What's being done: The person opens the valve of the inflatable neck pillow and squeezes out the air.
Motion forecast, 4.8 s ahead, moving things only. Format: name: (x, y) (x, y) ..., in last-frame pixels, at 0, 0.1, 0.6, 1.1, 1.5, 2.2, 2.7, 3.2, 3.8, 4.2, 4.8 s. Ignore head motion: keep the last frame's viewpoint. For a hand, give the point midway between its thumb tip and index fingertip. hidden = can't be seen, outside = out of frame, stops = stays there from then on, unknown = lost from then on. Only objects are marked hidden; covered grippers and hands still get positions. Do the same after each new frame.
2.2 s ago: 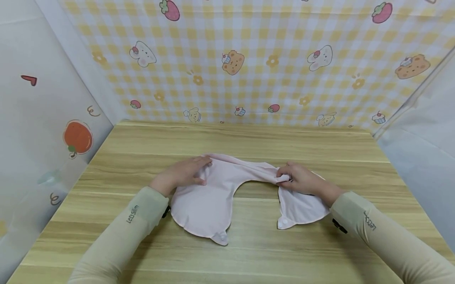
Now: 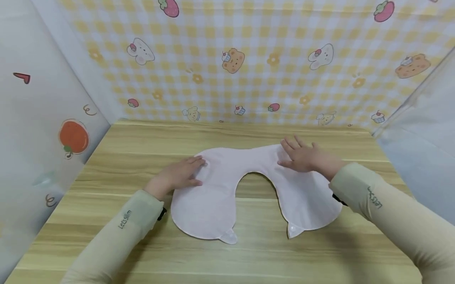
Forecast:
right hand: (277, 150) (278, 147) (270, 158) (260, 159) (253, 157) unknown

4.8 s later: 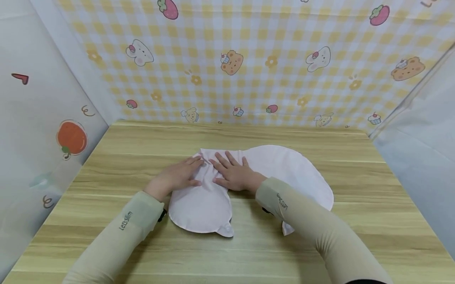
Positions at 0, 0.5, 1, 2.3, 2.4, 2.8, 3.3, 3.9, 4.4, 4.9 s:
left hand: (199, 173) (199, 173) (194, 175) (200, 200) (200, 200) (196, 201) (188, 201) (186, 182) (200, 173) unknown
right hand: (207, 170) (207, 170) (215, 169) (205, 190) (205, 187) (204, 180) (201, 174) unknown

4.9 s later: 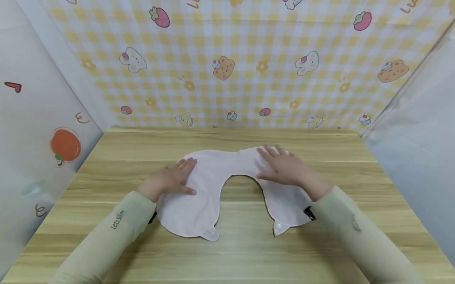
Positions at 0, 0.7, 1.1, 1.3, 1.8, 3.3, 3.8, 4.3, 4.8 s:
right hand: (255, 163) (295, 186) (288, 190) (286, 191) (287, 191) (286, 192) (286, 189) (280, 185) (278, 185)

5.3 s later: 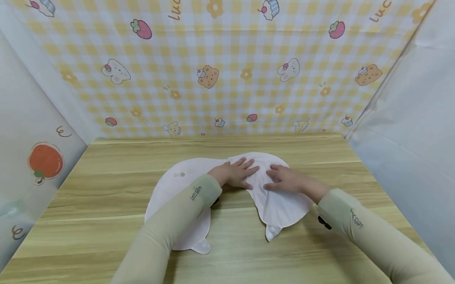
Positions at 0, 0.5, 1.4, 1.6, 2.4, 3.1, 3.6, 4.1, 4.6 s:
right hand: (264, 179) (260, 177) (252, 172) (251, 172) (248, 173) (235, 172) (220, 170) (215, 173) unknown

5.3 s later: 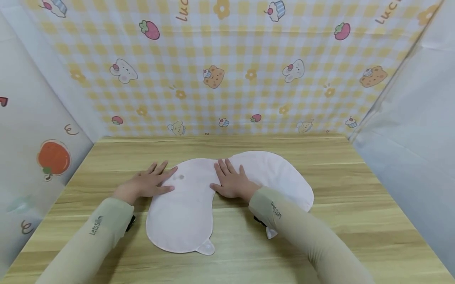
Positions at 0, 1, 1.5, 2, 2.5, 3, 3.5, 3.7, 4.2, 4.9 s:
right hand: (210, 173) (186, 189) (247, 180) (251, 174) (206, 170) (246, 168) (265, 170) (272, 172) (289, 178) (282, 187)

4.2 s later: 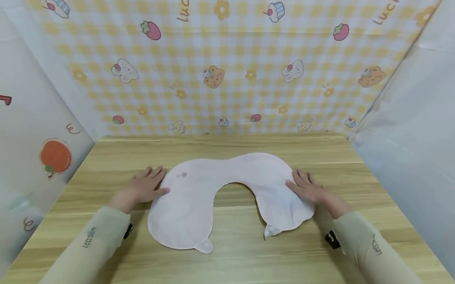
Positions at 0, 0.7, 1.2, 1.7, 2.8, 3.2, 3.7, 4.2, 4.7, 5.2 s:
pale pink inflatable neck pillow: (230, 171) (229, 171) (228, 172) (228, 171) (228, 170) (228, 167) (228, 165) (230, 162) (231, 157) (232, 153)
left hand: (165, 180) (175, 206) (145, 209) (163, 214) (164, 213) (165, 211) (168, 205) (169, 198) (172, 191) (174, 184)
right hand: (288, 177) (282, 185) (294, 191) (280, 202) (276, 201) (275, 200) (275, 196) (274, 192) (274, 187) (274, 181)

